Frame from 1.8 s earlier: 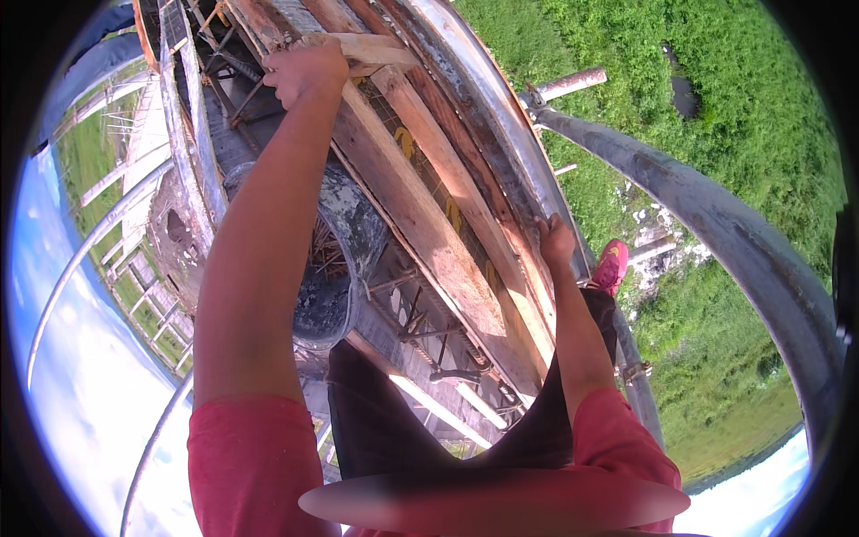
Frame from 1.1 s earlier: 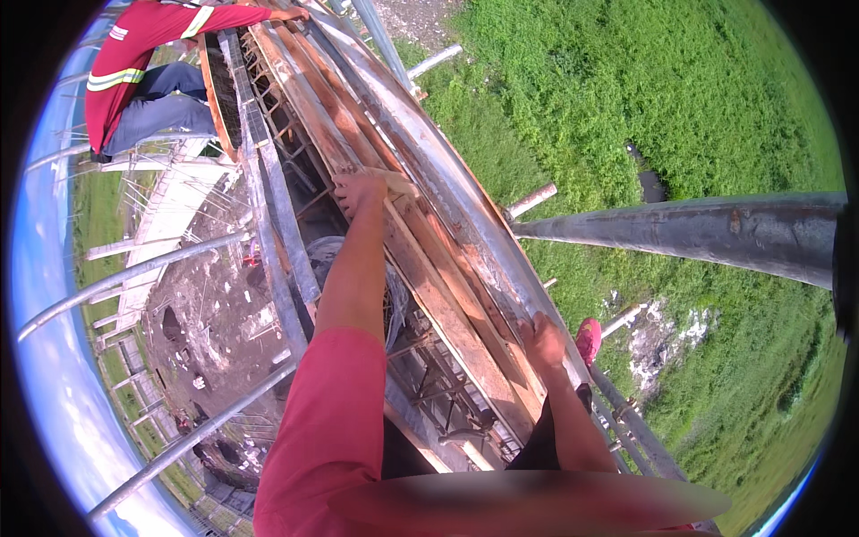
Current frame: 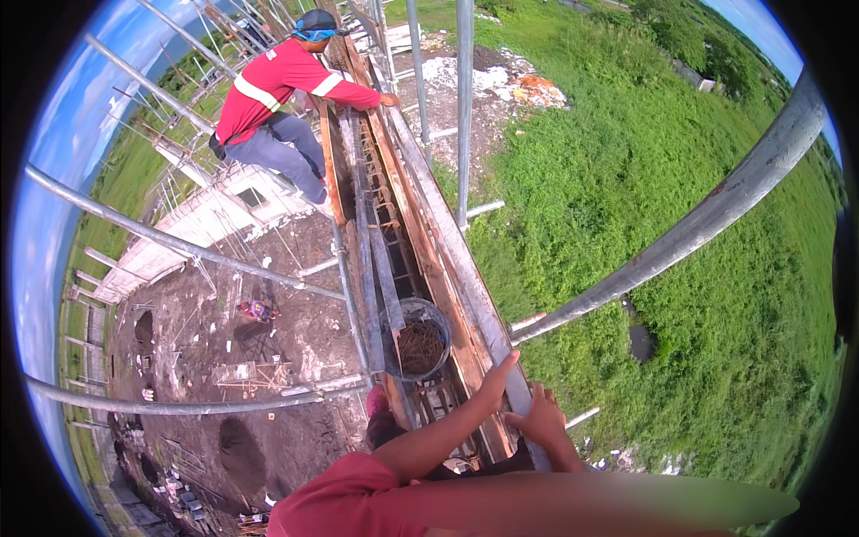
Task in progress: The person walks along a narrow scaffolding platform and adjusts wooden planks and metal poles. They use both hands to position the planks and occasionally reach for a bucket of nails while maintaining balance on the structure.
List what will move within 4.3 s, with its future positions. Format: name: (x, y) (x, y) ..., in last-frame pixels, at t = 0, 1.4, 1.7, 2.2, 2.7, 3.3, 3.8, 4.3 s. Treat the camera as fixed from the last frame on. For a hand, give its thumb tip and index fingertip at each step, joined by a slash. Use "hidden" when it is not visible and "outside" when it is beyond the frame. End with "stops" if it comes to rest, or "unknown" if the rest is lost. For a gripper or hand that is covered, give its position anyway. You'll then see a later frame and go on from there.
long grey metal channel with rusty edges: (452, 248) (455, 269) (460, 266) (478, 251) (480, 242) (454, 215) (434, 210) (437, 220)
left hand: (512, 353)/(519, 359) (507, 334)/(503, 341) (516, 344)/(514, 348) (536, 354)/(534, 347) (547, 370)/(552, 364) (533, 384)/(537, 377) (537, 365)/(541, 360) (532, 364)/(537, 360)
right hand: (510, 414)/(537, 382) (532, 489)/(547, 467) (540, 502)/(558, 475) (563, 487)/(582, 468) (573, 490)/(593, 473) (558, 490)/(576, 479) (582, 473)/(603, 458) (582, 472)/(598, 458)

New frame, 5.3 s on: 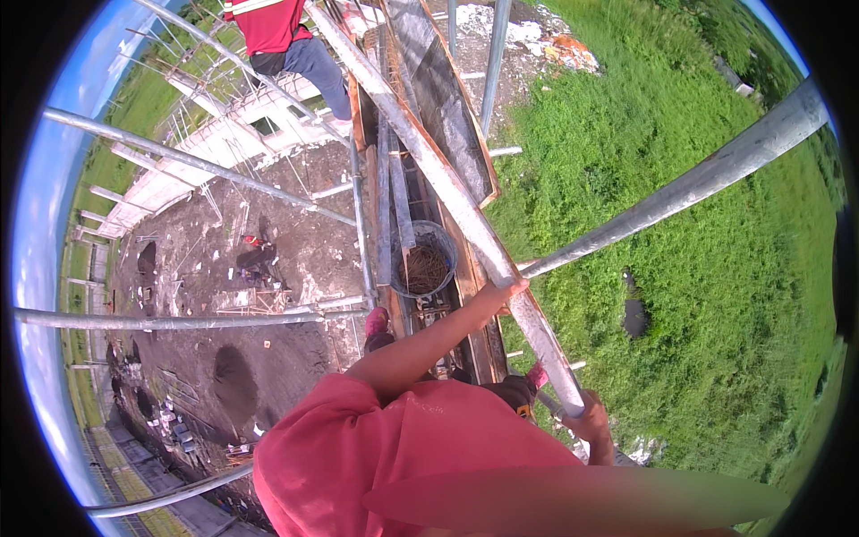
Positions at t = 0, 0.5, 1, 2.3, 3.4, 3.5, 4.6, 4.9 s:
long grey metal channel with rusty edges: (439, 175) (425, 192) (416, 178) (376, 196) (267, 234) (266, 230) (282, 273) (285, 268)
left hand: (526, 282)/(519, 282) (493, 275)/(486, 272) (470, 269)/(478, 269) (420, 301)/(417, 286) (271, 372)/(266, 351) (271, 374)/(267, 354) (287, 368)/(305, 366) (293, 369)/(311, 367)
right hand: (565, 420)/(577, 393) (545, 426)/(554, 401) (530, 389)/(532, 368) (564, 245)/(584, 244) (684, 166)/(705, 171) (684, 166)/(705, 170) (684, 159)/(704, 162) (682, 156)/(702, 161)

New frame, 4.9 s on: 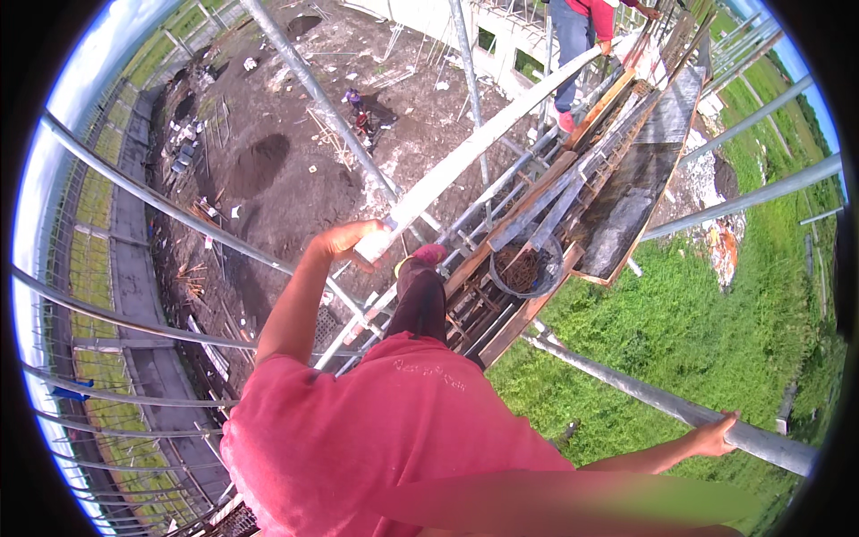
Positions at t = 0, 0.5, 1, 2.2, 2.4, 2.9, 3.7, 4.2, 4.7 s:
long grey metal channel with rusty edges: (463, 154) (470, 166) (469, 156) (452, 153) (437, 172) (437, 162) (481, 158) stops
long grey metal channel with rust patches: hidden hidden hidden hidden hidden hidden (515, 335) (515, 335) (513, 313)
left hand: (382, 224)/(389, 237) (394, 234)/(403, 246) (392, 218)/(401, 230) (370, 214)/(380, 229) (363, 234)/(369, 247) (342, 266)/(328, 255) (504, 336)/(504, 317) (521, 337)/(529, 326) (521, 336)/(526, 330)
right hand: (737, 409)/(739, 425) (737, 407)/(738, 429) (738, 406)/(739, 426) (738, 408)/(741, 428) (739, 411)/(744, 425) (736, 419)/(740, 435) (670, 410)/(687, 414) (536, 383)/(535, 392) (471, 360)/(482, 368)

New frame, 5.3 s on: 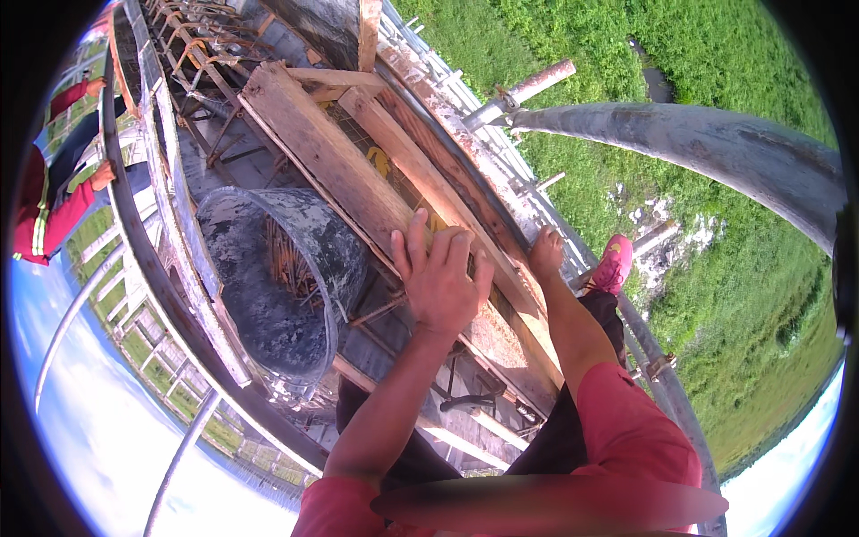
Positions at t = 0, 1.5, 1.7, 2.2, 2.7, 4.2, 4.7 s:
long grey metal channel with rust patches: (450, 128) (487, 165) (479, 157) (465, 142) (424, 95) stops
left hand: (477, 253)/(468, 237) (474, 256)/(464, 245) (475, 253)/(467, 242) (473, 256)/(467, 246) (482, 247)/(470, 238) outside (275, 45)/(213, 58)
right hand: (535, 246)/(545, 226) (521, 210)/(525, 218) (514, 224)/(529, 219) (515, 230)/(539, 218) unknown

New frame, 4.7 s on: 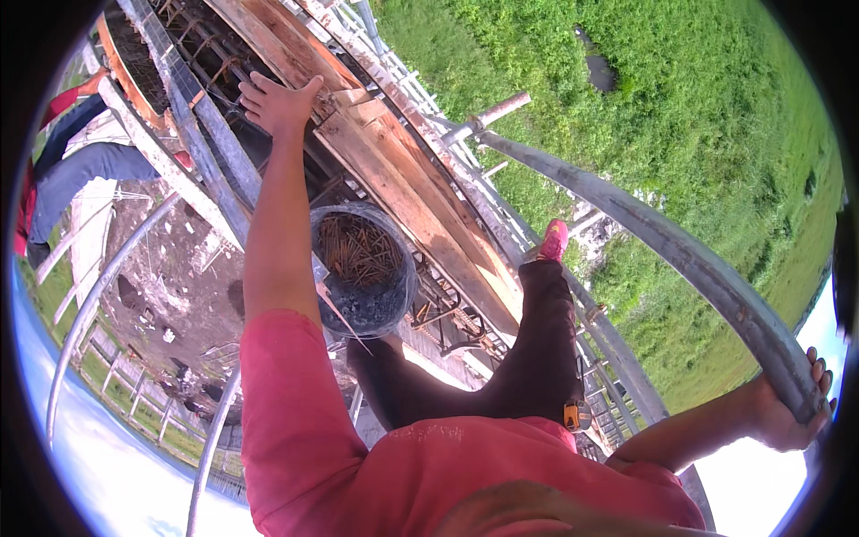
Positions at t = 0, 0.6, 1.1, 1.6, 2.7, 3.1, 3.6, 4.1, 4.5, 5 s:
left hand: (319, 79)/(255, 79) (309, 83)/(255, 107) (319, 82)/(267, 105) (325, 89)/(270, 108) stops

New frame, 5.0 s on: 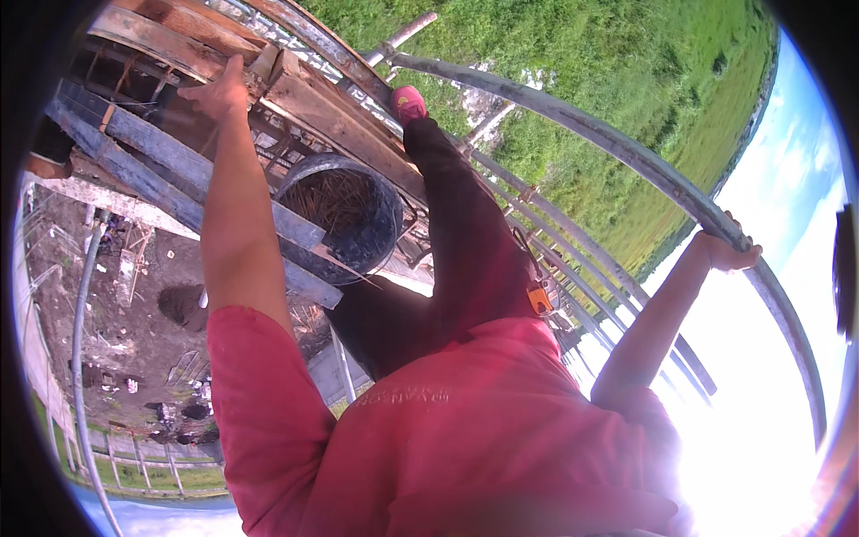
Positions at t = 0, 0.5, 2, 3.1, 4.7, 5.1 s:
long grey metal channel with rust patches: (336, 54) (336, 54) (336, 54) (329, 63) (334, 33) (426, 34)
left hand: (242, 56)/(179, 99) (244, 60)/(183, 96) (230, 49)/(173, 101) (194, 59)/(185, 65) (202, 49)/(156, 85) (243, 45)/(180, 76)
right hand: (744, 231)/(741, 239) (742, 243)/(734, 228) (762, 248)/(755, 236) (421, 136)/(434, 128) (422, 95)/(429, 102) (504, 132)/(500, 119)

